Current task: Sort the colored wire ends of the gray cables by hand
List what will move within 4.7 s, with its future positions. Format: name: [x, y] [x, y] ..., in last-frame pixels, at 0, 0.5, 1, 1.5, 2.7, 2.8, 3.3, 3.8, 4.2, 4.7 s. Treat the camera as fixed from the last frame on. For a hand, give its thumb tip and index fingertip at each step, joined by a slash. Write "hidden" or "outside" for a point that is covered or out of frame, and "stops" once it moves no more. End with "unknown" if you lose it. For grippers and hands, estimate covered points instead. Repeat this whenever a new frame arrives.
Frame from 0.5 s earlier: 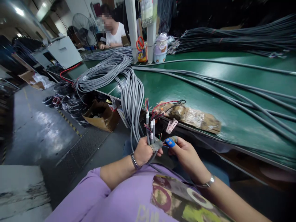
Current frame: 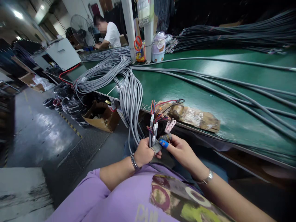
bunch of gray cables with colored wire ends: [152, 135] [151, 135] [151, 135] [149, 135] [151, 135] [148, 135] [145, 132] [152, 127] [155, 128] [150, 128]
left hand: [166, 146]/[160, 149] [164, 145]/[158, 148] [163, 144]/[158, 148] [162, 143]/[157, 147] [164, 145]/[158, 149] [161, 143]/[157, 147] [160, 137]/[155, 142] [169, 137]/[161, 141] [171, 139]/[164, 143] [167, 138]/[160, 141]
right hand: [160, 142]/[163, 144] [162, 139]/[163, 141] [163, 138]/[167, 141] [162, 143]/[164, 146] [164, 141]/[164, 144] [163, 142]/[164, 145] [171, 142]/[174, 145] [174, 118]/[166, 127] [174, 118]/[168, 125] [173, 121]/[168, 127]

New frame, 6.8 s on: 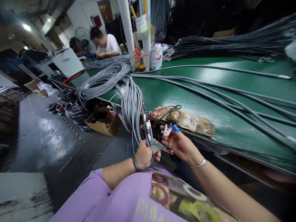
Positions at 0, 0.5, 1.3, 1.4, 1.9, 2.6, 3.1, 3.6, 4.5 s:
bunch of gray cables with colored wire ends: [149, 136] [150, 133] [152, 138] [159, 140] [150, 136] [153, 138] [151, 133] stops
left hand: [164, 143]/[159, 148] [165, 138]/[161, 143] [165, 146]/[160, 151] [171, 154]/[164, 155] [165, 143]/[161, 147] [167, 148]/[161, 151] [167, 140]/[161, 143] [170, 139]/[165, 143] [167, 138]/[164, 143]
right hand: [173, 124]/[166, 130] [172, 125]/[166, 130] [164, 142]/[165, 145] [163, 146]/[163, 148] [176, 131]/[168, 137] [163, 144]/[164, 146] [169, 129]/[167, 135] [173, 123]/[164, 129] [173, 126]/[164, 129]

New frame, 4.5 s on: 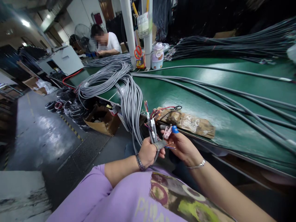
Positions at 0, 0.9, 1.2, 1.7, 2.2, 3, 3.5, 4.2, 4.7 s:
bunch of gray cables with colored wire ends: [152, 134] [152, 136] [151, 137] [151, 138] [151, 135] [151, 138] [145, 138] [151, 139] [142, 138]
left hand: [167, 139]/[163, 143] [167, 143]/[162, 146] [164, 145]/[161, 148] [165, 146]/[161, 151] [166, 139]/[162, 143] [165, 143]/[161, 148] [158, 144]/[157, 148] [163, 147]/[160, 151] [156, 141]/[154, 146]
right hand: [173, 127]/[164, 129] [171, 127]/[164, 130] [169, 134]/[163, 138] [162, 144]/[162, 145] [173, 125]/[163, 132] [169, 149]/[170, 151] [170, 141]/[168, 143] [159, 140]/[161, 146] [159, 141]/[162, 147]

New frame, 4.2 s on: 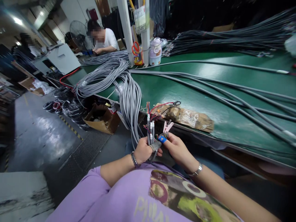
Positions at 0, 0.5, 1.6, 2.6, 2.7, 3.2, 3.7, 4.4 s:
bunch of gray cables with colored wire ends: [151, 135] [143, 135] [145, 135] [145, 134] [146, 134] [144, 134] [146, 135] [147, 135]
left hand: [163, 142]/[160, 147] [156, 137]/[154, 142] [159, 141]/[155, 144] [160, 140]/[156, 144] [160, 141]/[156, 144] [158, 138]/[155, 142] [160, 139]/[155, 142] [160, 140]/[156, 144]

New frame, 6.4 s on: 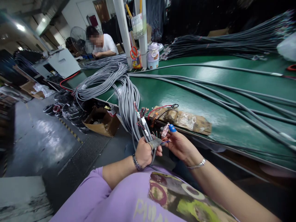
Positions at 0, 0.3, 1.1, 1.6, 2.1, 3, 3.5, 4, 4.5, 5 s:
bunch of gray cables with colored wire ends: [146, 134] [146, 133] [144, 136] [146, 133] [146, 134] [145, 134] [144, 136] [160, 143] [148, 136] [143, 137]
left hand: [161, 139]/[159, 142] [160, 138]/[159, 141] [159, 141]/[155, 143] [161, 138]/[158, 141] [161, 138]/[158, 141] [159, 137]/[157, 141] [158, 139]/[155, 144] [170, 158]/[162, 159] [161, 143]/[158, 147] [156, 142]/[154, 147]

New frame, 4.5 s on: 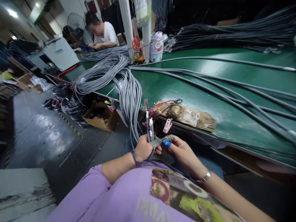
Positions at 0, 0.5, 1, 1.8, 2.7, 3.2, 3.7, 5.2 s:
bunch of gray cables with colored wire ends: [150, 132] [145, 133] [148, 133] [152, 128] [151, 131] [150, 129] [150, 130] [156, 137]
left hand: [163, 139]/[159, 143] [158, 138]/[156, 142] [162, 141]/[159, 147] [168, 137]/[164, 140] [166, 141]/[162, 144] [166, 135]/[164, 139] [165, 138]/[161, 142] [170, 150]/[162, 151]
right hand: [164, 141]/[165, 143] [159, 137]/[164, 141] [156, 137]/[157, 140] [173, 122]/[168, 131] [171, 120]/[165, 126] [173, 119]/[163, 125] [172, 121]/[166, 125] [164, 142]/[167, 145]

